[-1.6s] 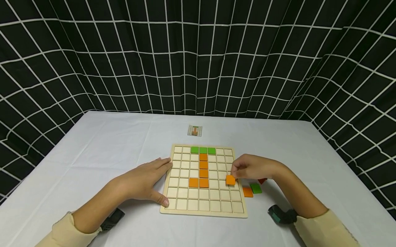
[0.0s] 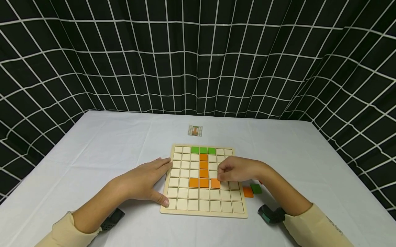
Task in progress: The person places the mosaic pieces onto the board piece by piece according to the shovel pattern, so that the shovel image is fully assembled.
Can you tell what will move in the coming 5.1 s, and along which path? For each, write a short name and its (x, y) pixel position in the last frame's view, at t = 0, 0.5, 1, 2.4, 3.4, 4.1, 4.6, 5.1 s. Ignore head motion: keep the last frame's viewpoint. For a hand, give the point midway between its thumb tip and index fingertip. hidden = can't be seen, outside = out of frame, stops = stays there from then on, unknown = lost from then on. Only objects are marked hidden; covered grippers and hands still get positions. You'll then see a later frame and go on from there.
orange square tile: (247, 192) (247, 192) (247, 192) (250, 194) (247, 194) (241, 194) (234, 194) (228, 194)
right hand: (225, 181) (224, 182) (225, 182) (260, 195) (258, 193) (252, 192) (245, 192) (238, 191)

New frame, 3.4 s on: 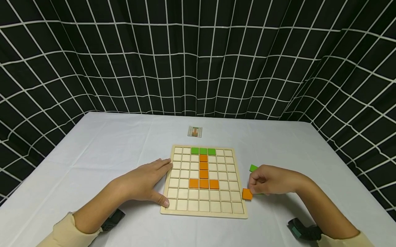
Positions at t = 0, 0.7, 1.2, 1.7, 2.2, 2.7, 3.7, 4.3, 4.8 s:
orange square tile: (247, 194) (240, 194) (233, 195) (228, 194) (223, 194) (217, 194) (209, 194) (205, 194) (205, 194)
right hand: (258, 193) (252, 192) (244, 193) (238, 191) (233, 192) (228, 192) (219, 192) (217, 191) (217, 200)

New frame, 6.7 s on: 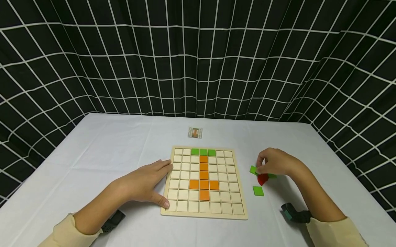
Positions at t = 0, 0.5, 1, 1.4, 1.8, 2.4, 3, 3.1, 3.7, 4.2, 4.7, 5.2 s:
green square tile: (254, 169) (253, 170) (253, 174) (249, 175) (248, 177) (248, 184) (247, 184) (247, 184) (246, 183) (242, 181) (235, 182) (229, 183)
right hand: (262, 172) (262, 174) (262, 176) (259, 177) (257, 176) (255, 176) (255, 188) (255, 188) (255, 185) (251, 183) (246, 182) (240, 182)

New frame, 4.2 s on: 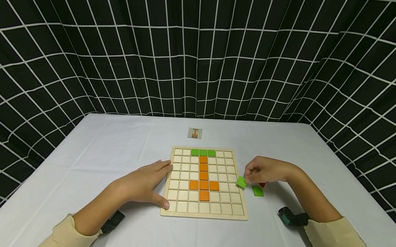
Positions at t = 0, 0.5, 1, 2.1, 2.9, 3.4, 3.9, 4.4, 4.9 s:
green square tile: (241, 182) (234, 183) (229, 184) (211, 189) (200, 193) (194, 194) stops
right hand: (251, 183) (246, 183) (240, 183) (223, 187) (213, 189) (206, 190) (206, 190) (210, 188) (238, 186)

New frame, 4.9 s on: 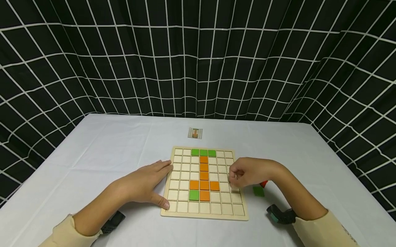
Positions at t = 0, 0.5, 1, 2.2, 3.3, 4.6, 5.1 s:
green square tile: (259, 191) (259, 191) (258, 195) (252, 196) (251, 194) (233, 194) (227, 195)
right hand: (239, 187) (267, 191) (268, 195) (262, 194) (261, 190) (243, 191) (237, 191)

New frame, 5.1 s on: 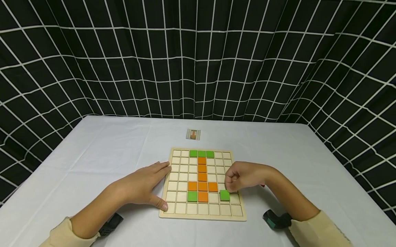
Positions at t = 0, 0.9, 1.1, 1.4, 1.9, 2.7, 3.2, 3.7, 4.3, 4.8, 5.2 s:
green square tile: (225, 196) (213, 196) stops
right hand: (235, 191) (224, 193) (223, 193) (223, 193) (230, 190) (273, 176) (277, 175) stops

